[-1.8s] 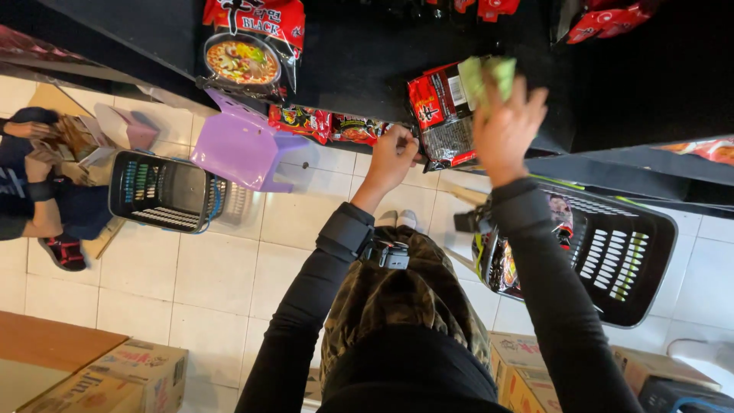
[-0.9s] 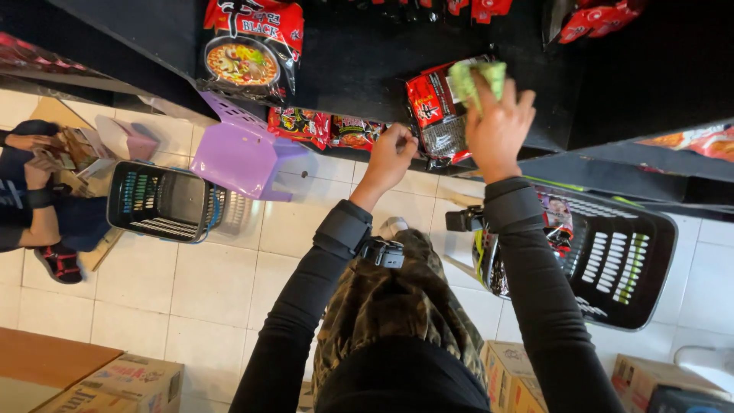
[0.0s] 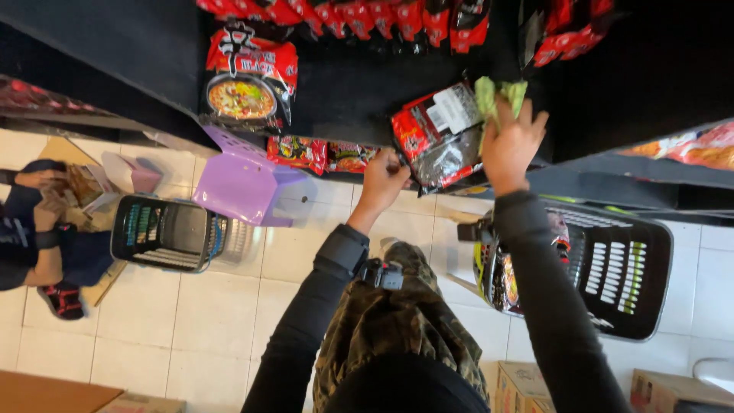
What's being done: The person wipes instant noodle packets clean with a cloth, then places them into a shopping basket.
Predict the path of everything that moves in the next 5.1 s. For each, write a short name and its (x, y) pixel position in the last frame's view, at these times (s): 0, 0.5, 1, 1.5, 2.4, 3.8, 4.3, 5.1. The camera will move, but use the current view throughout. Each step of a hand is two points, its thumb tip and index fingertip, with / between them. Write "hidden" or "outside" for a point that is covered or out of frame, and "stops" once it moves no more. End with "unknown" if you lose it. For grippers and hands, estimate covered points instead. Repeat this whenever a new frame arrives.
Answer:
green cleaning cloth: (500, 98) (446, 107) (488, 134) (517, 201) (512, 261) (615, 337) (580, 317) (560, 309)
red and black noodle packet: (440, 135) (429, 141) (439, 149) (443, 171) (484, 172) (561, 291) (528, 285) (532, 281)
left hand: (407, 168)/(400, 167) (407, 171)/(401, 168) (435, 152)/(428, 143) (417, 180)/(416, 152) (476, 217)/(476, 205) (599, 319)/(581, 309) (535, 284)/(529, 258) (539, 275)/(535, 263)
right hand: (492, 119)/(497, 95) (452, 127)/(448, 104) (482, 136)/(492, 124) (528, 187)/(516, 173) (529, 227)/(532, 201) (587, 338)/(618, 331) (557, 329)/(586, 310) (548, 321)/(563, 304)

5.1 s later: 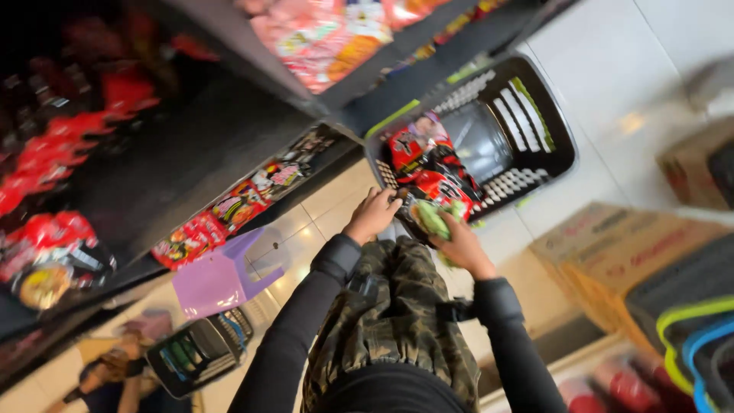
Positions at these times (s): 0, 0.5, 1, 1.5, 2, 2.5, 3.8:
green cleaning cloth: (437, 217) (361, 196) (47, 131) outside (17, 33) (13, 73) (190, 179)
red and black noodle packet: (82, 72) (82, 72) (44, 67) (94, 72) (110, 74) (138, 120) (220, 180)
red and black noodle packet: (102, 19) (102, 19) (102, 19) (102, 68) (135, 64) (76, 31) (169, 142)
red and black noodle packet: outside outside outside outside outside (25, 12) (67, 92)
left hand: (399, 202)/(394, 192) (243, 217)/(244, 212) outside (6, 85)/outside (28, 100)/(17, 94) (46, 146)/(17, 137) (167, 257)/(172, 244)
right hand: (432, 238)/(439, 209) (361, 224)/(369, 190) (74, 169)/(37, 115) outside (62, 75)/(10, 9) (53, 99)/outside (220, 186)/(176, 173)

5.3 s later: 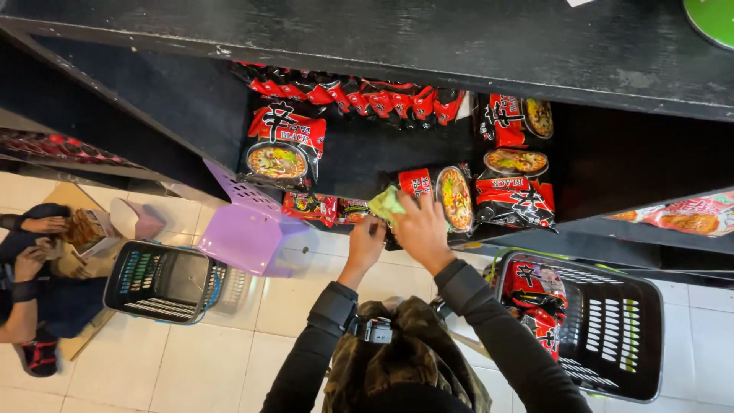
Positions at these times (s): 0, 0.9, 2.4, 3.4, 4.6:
green cleaning cloth: (387, 205) (395, 205) (546, 197) (456, 172) (469, 193)
red and black noodle packet: (436, 200) (431, 198) (431, 179) (419, 212) (410, 213)
left hand: (384, 223)/(383, 227) (383, 225)/(383, 226) (398, 175)/(391, 172) (386, 207)/(390, 201) (398, 242)/(397, 225)
right hand: (395, 225)/(390, 212) (405, 225)/(404, 215) (554, 191)/(537, 188) (453, 181)/(461, 170) (465, 193)/(473, 189)

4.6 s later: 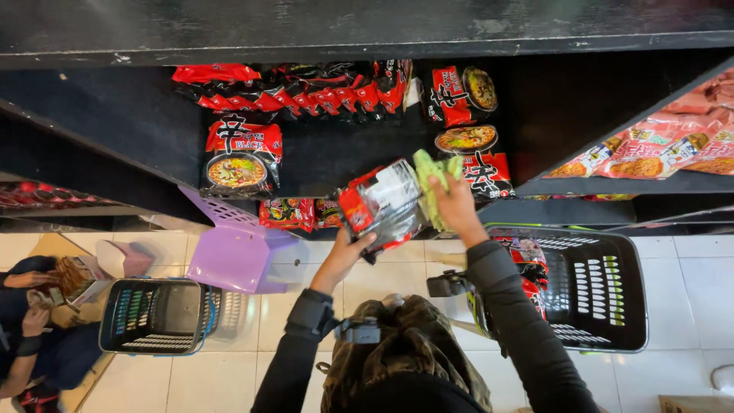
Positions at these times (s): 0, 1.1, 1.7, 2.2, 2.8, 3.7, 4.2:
green cleaning cloth: (435, 179) (460, 213) (413, 221) (479, 189) (429, 239) (581, 357) (565, 394)
red and black noodle packet: (382, 206) (402, 243) (395, 247) (408, 246) (436, 207) (583, 334) (574, 349)
left hand: (374, 235)/(372, 220) (379, 265)/(383, 246) (401, 259)/(395, 240) (393, 260)/(389, 250) (405, 223)/(413, 212) (529, 333)/(585, 318) (532, 339)/(585, 351)
right hand: (430, 180)/(439, 175) (452, 210)/(454, 216) (416, 248)/(418, 224) (471, 199)/(483, 189) (433, 267)/(431, 245) (603, 354)/(582, 330) (578, 374)/(566, 363)

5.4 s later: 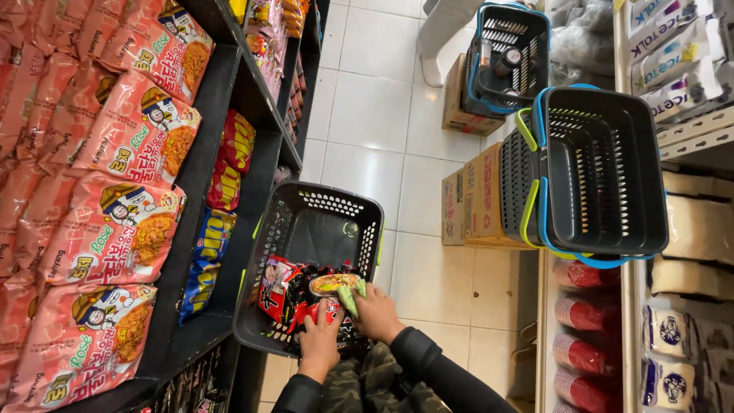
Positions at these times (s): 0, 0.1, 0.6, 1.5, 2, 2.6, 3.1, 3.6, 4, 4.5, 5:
green cleaning cloth: (350, 297) (349, 295) (353, 294) outside outside outside outside outside outside outside outside
left hand: (330, 348)/(342, 308) (332, 352)/(341, 307) (338, 355)/(329, 316) outside outside outside outside outside outside outside outside
right hand: (356, 320)/(352, 288) (355, 320)/(352, 289) (355, 321)/(361, 302) outside/(155, 412) outside outside outside outside outside outside outside

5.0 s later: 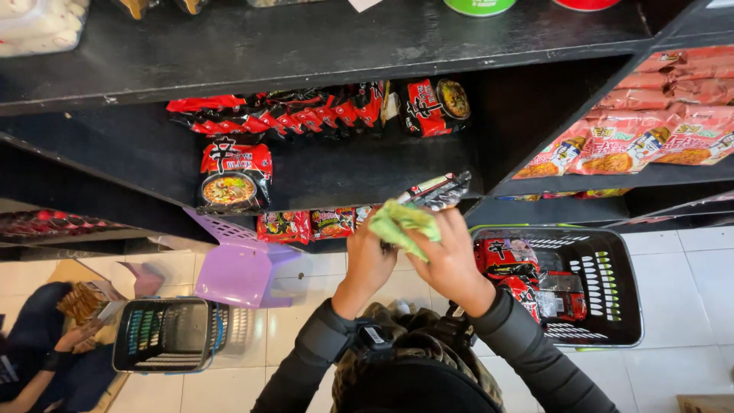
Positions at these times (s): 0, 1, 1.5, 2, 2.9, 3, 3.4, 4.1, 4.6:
green cleaning cloth: (403, 226) (438, 198) (458, 192) (434, 198) (483, 171) (504, 165) (474, 201) (414, 221) (382, 270)
red and black noodle packet: (427, 200) (411, 221) (402, 216) (402, 200) (395, 206) (399, 210) (422, 210) (404, 244) (388, 207)
left hand: (398, 239)/(396, 204) (397, 242)/(393, 208) (395, 220)/(389, 197) (387, 209)/(381, 185) (361, 208)/(381, 200) (360, 209)/(384, 202) (396, 210)/(416, 208) (376, 222)/(402, 220) (350, 211)/(368, 192)
right hand: (406, 254)/(402, 227) (434, 221)/(438, 200) (443, 208)/(453, 183) (435, 218)/(433, 197) (470, 186)/(484, 174) (486, 175)/(497, 161) (458, 223)/(460, 188) (415, 240)/(402, 211) (391, 286)/(374, 269)

